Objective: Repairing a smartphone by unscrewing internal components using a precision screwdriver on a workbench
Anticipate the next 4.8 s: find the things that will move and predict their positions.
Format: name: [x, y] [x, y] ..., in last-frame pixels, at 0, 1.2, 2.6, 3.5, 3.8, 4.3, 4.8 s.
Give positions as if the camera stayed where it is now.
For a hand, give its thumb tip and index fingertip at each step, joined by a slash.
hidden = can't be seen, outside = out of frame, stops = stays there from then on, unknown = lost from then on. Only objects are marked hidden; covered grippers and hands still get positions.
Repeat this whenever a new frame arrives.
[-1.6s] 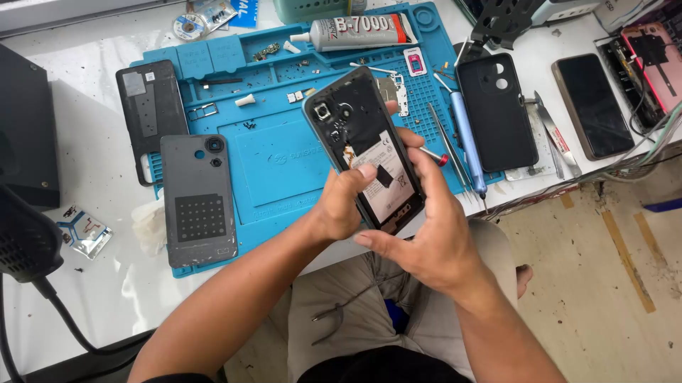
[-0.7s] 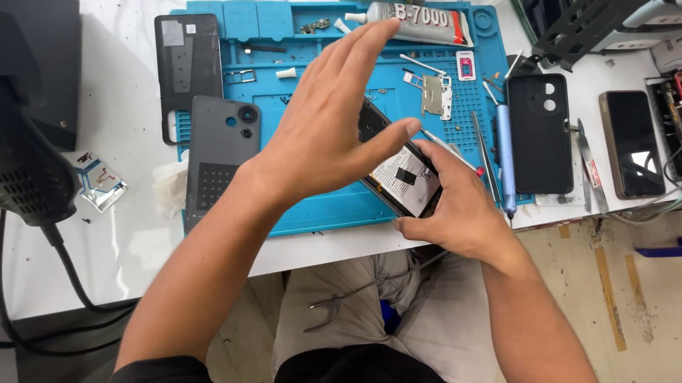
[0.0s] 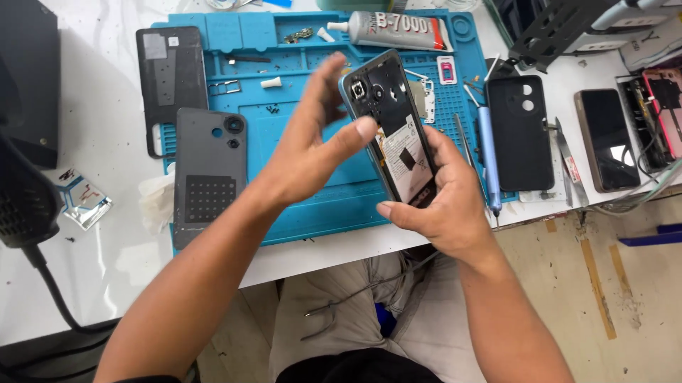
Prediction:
smartphone with back cover removed: [391, 134] [350, 140] [357, 151] [350, 149] [353, 149] [374, 129] [326, 107]
left hand: [369, 123]/[345, 57] [352, 159]/[397, 104] [364, 172]/[404, 117] [365, 145]/[388, 111] [369, 144]/[389, 113] [366, 140]/[376, 133] [324, 96]/[337, 93]
right hand: [378, 202]/[404, 129] [384, 254]/[410, 167] [393, 207]/[378, 185] [394, 197]/[377, 180] [394, 198]/[374, 185] [406, 203]/[370, 193] [341, 322]/[326, 312]

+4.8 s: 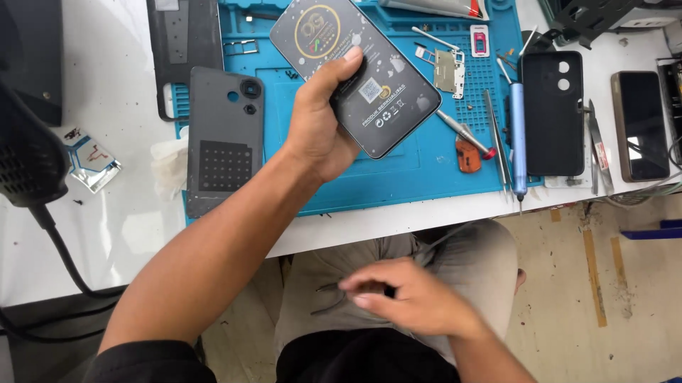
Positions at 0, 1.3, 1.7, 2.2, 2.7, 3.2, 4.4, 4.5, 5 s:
smartphone with back cover removed: [355, 70] [378, 99] [380, 100] [380, 93] [383, 90] [421, 116] [377, 159] [371, 152] [369, 150]
grey charging cable with strap: [354, 289] [407, 217] [412, 209] [411, 219] [410, 219] [435, 251] [460, 173] stops
left hand: [356, 56]/[367, 56] [366, 70]/[407, 66] [371, 75]/[408, 66] [391, 75]/[421, 57] [391, 75]/[424, 59] [425, 119]/[466, 106] [364, 199]/[382, 128] [363, 194]/[370, 130] [364, 200]/[364, 128]
right hand: [356, 298]/[340, 287] [412, 204]/[381, 188] [415, 195]/[386, 186] [409, 197]/[407, 222] [449, 195]/[423, 176] [491, 167]/[401, 121] [411, 183]/[431, 122] [457, 140]/[466, 113] [465, 133]/[466, 122]

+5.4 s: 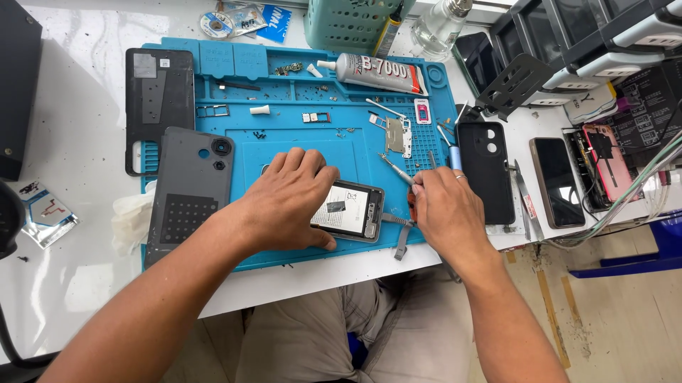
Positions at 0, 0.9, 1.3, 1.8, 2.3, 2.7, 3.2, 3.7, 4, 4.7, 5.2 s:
silver precision screwdriver with red cap: [404, 176] [444, 206] [422, 209] [421, 210] [427, 202] [434, 204] [434, 207] [422, 209] [420, 209] [430, 209] [426, 209]
left hand: [330, 254]/[326, 188] [336, 244]/[333, 183] [360, 205]/[364, 173] [365, 206]/[364, 199] [366, 208]/[371, 204] [368, 210]/[375, 207] [361, 208]/[367, 207] [353, 208]/[353, 215] [355, 207]/[353, 212] [353, 193]/[360, 219] [359, 197]/[354, 220]
right hand: [418, 189]/[418, 185] [461, 222]/[455, 207] [444, 204]/[443, 197] [448, 202]/[450, 193] [430, 197]/[470, 175] [432, 201]/[474, 178] [422, 205]/[461, 181] [416, 207]/[453, 182] [422, 207]/[458, 183] [440, 208]/[482, 190] [435, 206]/[474, 187]

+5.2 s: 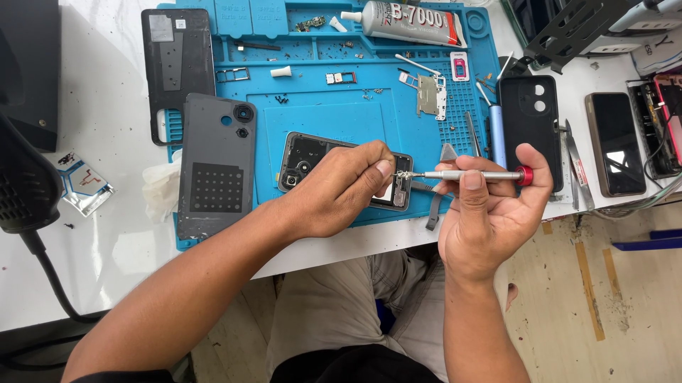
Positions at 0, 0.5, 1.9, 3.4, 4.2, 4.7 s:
silver precision screwdriver with red cap: [467, 174] [466, 172] [445, 195] [431, 192] stops
left hand: [389, 163]/[383, 188] [389, 170]/[385, 176] [375, 210]/[396, 186] [379, 212]/[402, 185] [378, 217]/[395, 189] [379, 214]/[395, 191]
right hand: [473, 172]/[520, 150] [473, 168]/[521, 144] [433, 193]/[473, 161] [426, 207]/[437, 158] [421, 200]/[446, 168] [421, 195]/[450, 163]

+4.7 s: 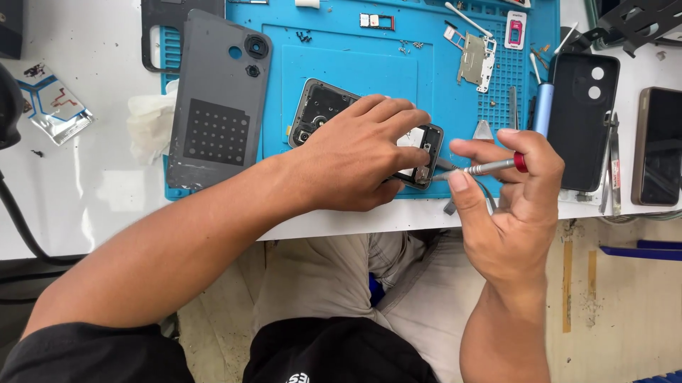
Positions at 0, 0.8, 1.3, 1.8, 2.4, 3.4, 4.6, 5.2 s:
silver precision screwdriver with red cap: [477, 169] [472, 173] [506, 170] [515, 178] [529, 179] [530, 176] [479, 176] [486, 172]
left hand: [397, 187]/[419, 163] [397, 187]/[418, 163] [426, 179]/[426, 179] [419, 175]/[424, 185] [425, 169]/[420, 179] [424, 162]/[434, 166] [405, 186]/[436, 136] [407, 190]/[433, 130]
right hand: [457, 172]/[502, 140] [443, 174]/[496, 142] [487, 163]/[563, 131] [502, 172]/[580, 148] [521, 171]/[606, 155] [520, 169]/[606, 157] [468, 187]/[509, 145] [462, 160]/[526, 139]

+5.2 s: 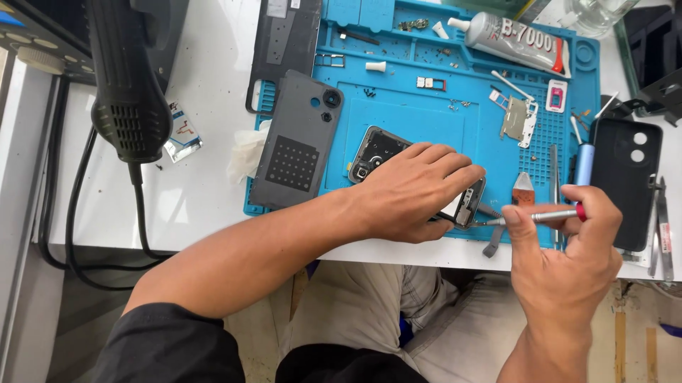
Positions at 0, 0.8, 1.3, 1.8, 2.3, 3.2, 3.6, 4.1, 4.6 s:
silver precision screwdriver with red cap: [529, 218] [529, 220] [544, 223] [552, 223] [579, 235] [573, 226] [544, 219] [529, 211] [535, 202]
left hand: [449, 228]/[479, 177] [449, 230]/[481, 177] [464, 229]/[469, 212] [476, 224]/[476, 224] [481, 201]/[475, 213] [473, 198]/[492, 193] [467, 197]/[487, 183] stops
right hand: [506, 205]/[568, 192] [501, 215]/[561, 196] [526, 216]/[596, 191] [528, 213]/[602, 194] [571, 224]/[662, 228] [556, 215]/[646, 217] [529, 210]/[592, 200] [510, 219]/[563, 188] [514, 202]/[568, 178]

